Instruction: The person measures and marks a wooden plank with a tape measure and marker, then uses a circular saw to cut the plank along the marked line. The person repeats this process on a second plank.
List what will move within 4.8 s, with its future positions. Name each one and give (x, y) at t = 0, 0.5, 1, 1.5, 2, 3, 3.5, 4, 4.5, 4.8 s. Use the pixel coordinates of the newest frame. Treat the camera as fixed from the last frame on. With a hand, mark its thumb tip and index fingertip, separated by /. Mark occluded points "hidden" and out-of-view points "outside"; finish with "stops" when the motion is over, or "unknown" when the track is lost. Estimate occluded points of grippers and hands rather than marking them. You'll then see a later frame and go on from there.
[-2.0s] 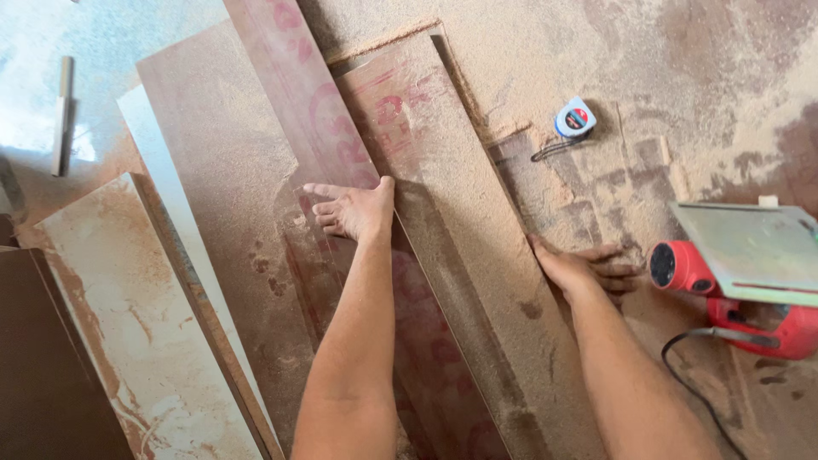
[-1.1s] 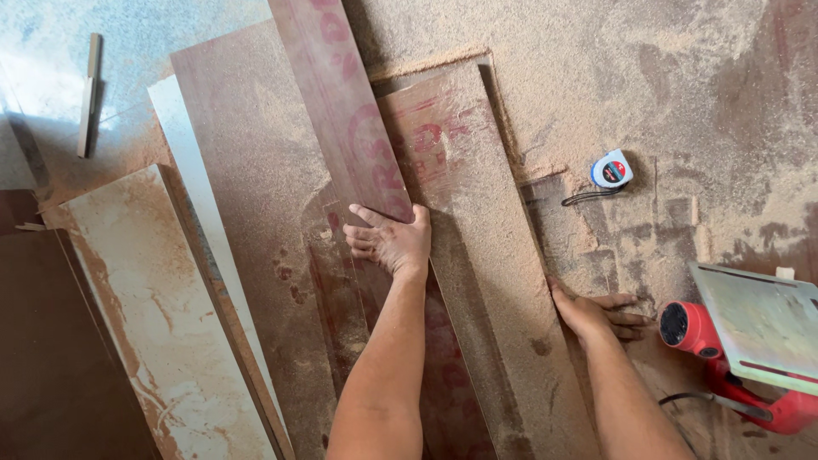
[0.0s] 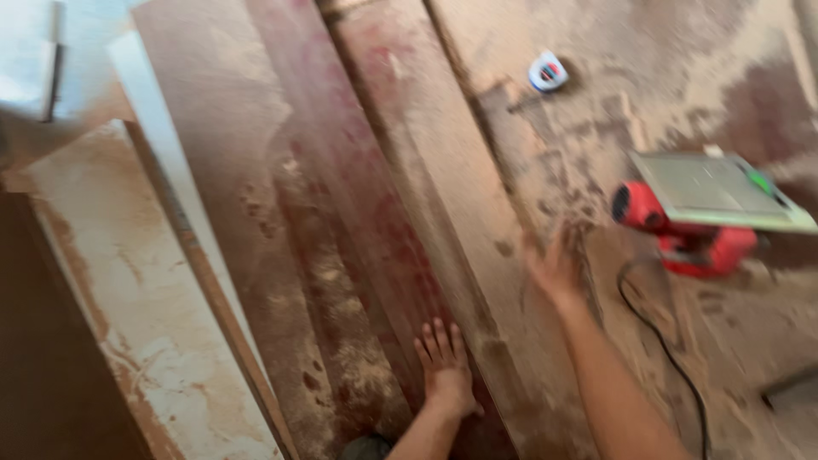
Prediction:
long reddish plank: (383, 236) (389, 268) (377, 274) (383, 277) (392, 281) (411, 297) (427, 311) (421, 307) (435, 306) (435, 306)
left hand: (485, 416)/(450, 328) (477, 385)/(440, 295) (472, 376)/(433, 292) (471, 377)/(434, 290) (470, 373)/(434, 288) (475, 375)/(438, 288) (474, 371)/(435, 285) (472, 367)/(433, 281) (484, 367)/(448, 276) (486, 370)/(448, 279)
right hand: (526, 231)/(569, 211) outside outside outside outside outside outside outside outside outside

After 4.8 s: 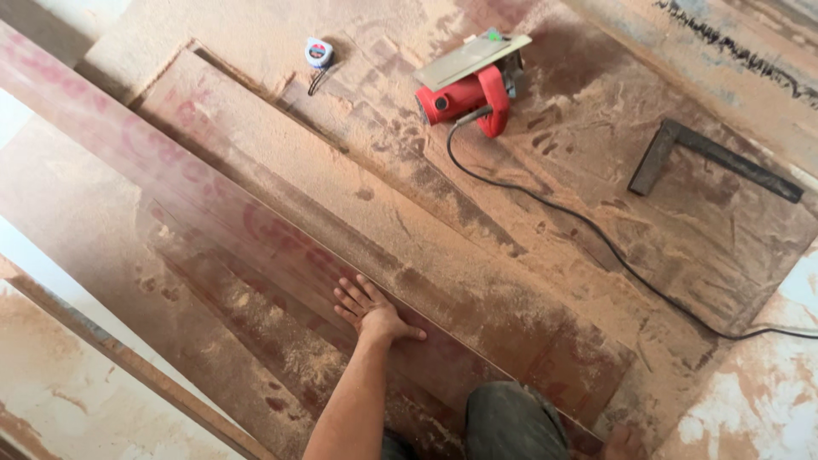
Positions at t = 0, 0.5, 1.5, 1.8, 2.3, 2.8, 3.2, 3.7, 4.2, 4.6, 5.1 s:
red circular saw: (470, 84) (470, 84) (584, 181) (692, 402) (692, 449) (684, 453) (684, 450) (676, 443) (663, 432) (645, 411) (618, 391)
left hand: (425, 336)/(353, 278) (427, 341)/(355, 289) (437, 342)/(371, 288) (431, 356)/(366, 299) (431, 361)/(362, 305) (431, 363)/(362, 305) (431, 363)/(363, 304) (436, 366)/(367, 308) stops
right hand: (578, 430)/(624, 407) (526, 176)/(516, 188) (627, 189)/(611, 175) (706, 440)/(714, 410) outside outside outside outside outside outside/(681, 459) (640, 443)/(652, 439)

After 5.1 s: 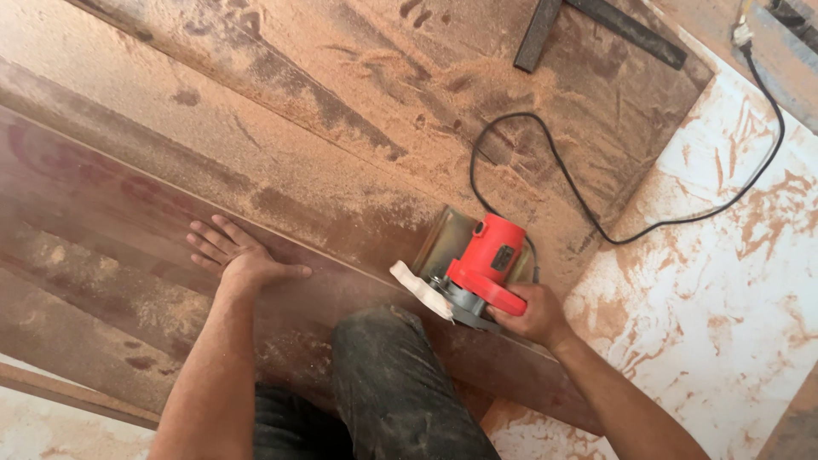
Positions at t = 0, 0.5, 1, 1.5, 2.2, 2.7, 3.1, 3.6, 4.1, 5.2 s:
red circular saw: (476, 268) (444, 254) (419, 244) (384, 227) (331, 208) (284, 188) (253, 178) (223, 161) (186, 150) (109, 122)
left hand: (307, 270)/(211, 223) (304, 272)/(210, 224) (310, 274)/(216, 225) (309, 271)/(212, 226) (288, 269)/(212, 225) (299, 273)/(201, 224) (298, 277)/(203, 226) (297, 279)/(202, 228) (291, 282)/(194, 229) (292, 282)/(202, 228)
right hand: (490, 311)/(501, 305) (454, 297)/(465, 287) (428, 284)/(441, 277) (392, 267)/(406, 260) (333, 242)/(351, 238) (282, 217)/(305, 215) (249, 205)/(273, 201) (211, 188)/(239, 189) (169, 171)/(204, 170) (80, 131)/(127, 134)

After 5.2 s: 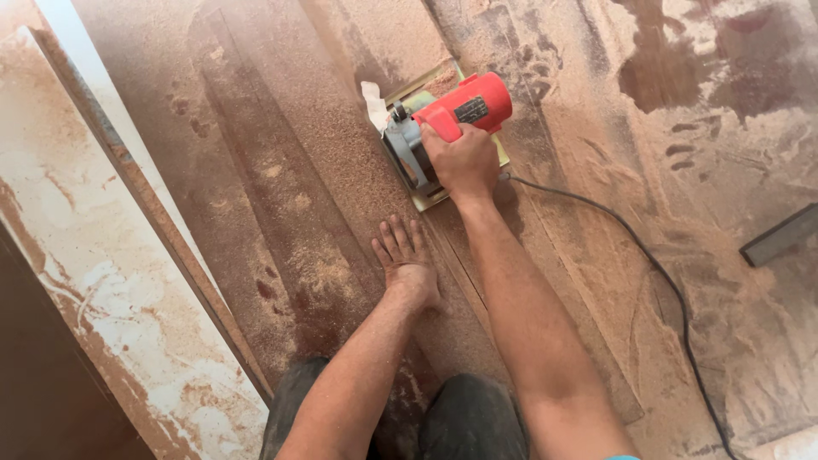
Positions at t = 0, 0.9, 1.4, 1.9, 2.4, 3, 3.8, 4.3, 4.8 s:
red circular saw: (444, 128) (429, 88) (396, 8) outside outside outside outside outside outside
left hand: (451, 315)/(411, 224) (321, 91)/outside (312, 59)/outside (278, 53)/outside (308, 65)/outside (311, 55)/outside (305, 60)/outside (301, 60)/outside (293, 55)/outside
right hand: (426, 125)/(442, 140) (432, 139)/(447, 151) (404, 87)/(418, 98) (371, 23)/(387, 41) outside outside outside outside outside

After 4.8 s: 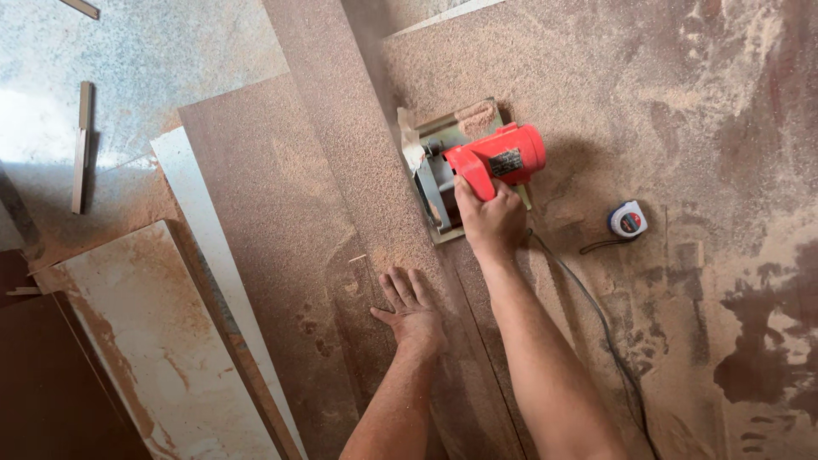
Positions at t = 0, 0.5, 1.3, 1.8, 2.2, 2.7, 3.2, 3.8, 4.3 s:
red circular saw: (476, 162) (464, 143) (490, 143) (773, 317) (804, 357) outside (817, 379) stops
left hand: (438, 337)/(406, 270) (450, 344)/(409, 274) (446, 350)/(392, 276) (450, 359)/(396, 276) (436, 359)/(392, 277) (440, 363)/(394, 284) (443, 376)/(393, 295) (422, 358)/(398, 296) (422, 354)/(404, 292)
right hand: (460, 176)/(474, 185) (447, 148)/(465, 159) (508, 171)/(511, 164) outside/(776, 343) (811, 398)/(795, 356) outside (555, 451)/(551, 404) (555, 446)/(552, 403) (560, 434)/(558, 399)

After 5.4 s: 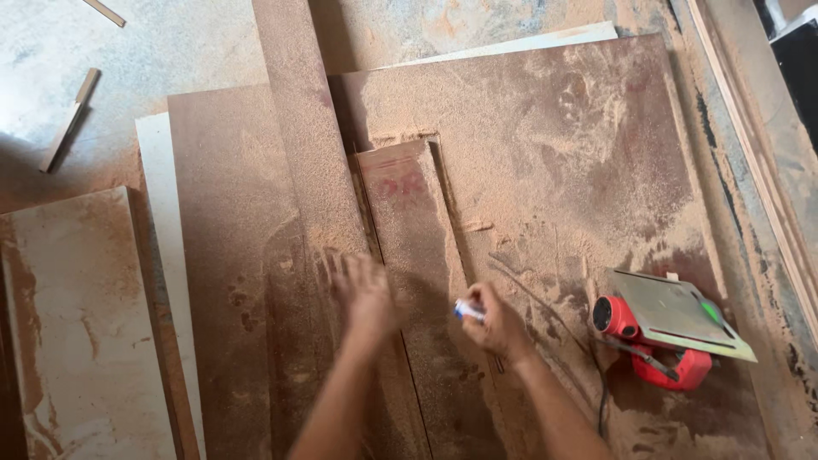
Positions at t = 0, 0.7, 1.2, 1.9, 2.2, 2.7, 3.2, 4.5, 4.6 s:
white and blue tape measure: (469, 309) (543, 175) (493, 127) (485, 132) (461, 130) (462, 127) (449, 132) stops
blue and white marker: hidden hidden hidden hidden hidden hidden (444, 90) (433, 109) (432, 110)
left hand: (402, 290)/(384, 267) (413, 168)/(407, 166) (432, 155)/(429, 159) (445, 155)/(425, 134) stops
right hand: (467, 318)/(472, 302) (528, 168)/(528, 175) (470, 131)/(477, 130) (466, 137)/(470, 136) (439, 137)/(448, 127) (494, 94)/(493, 89) (419, 110)/(413, 111) (412, 128)/(410, 127) (412, 129)/(411, 128)

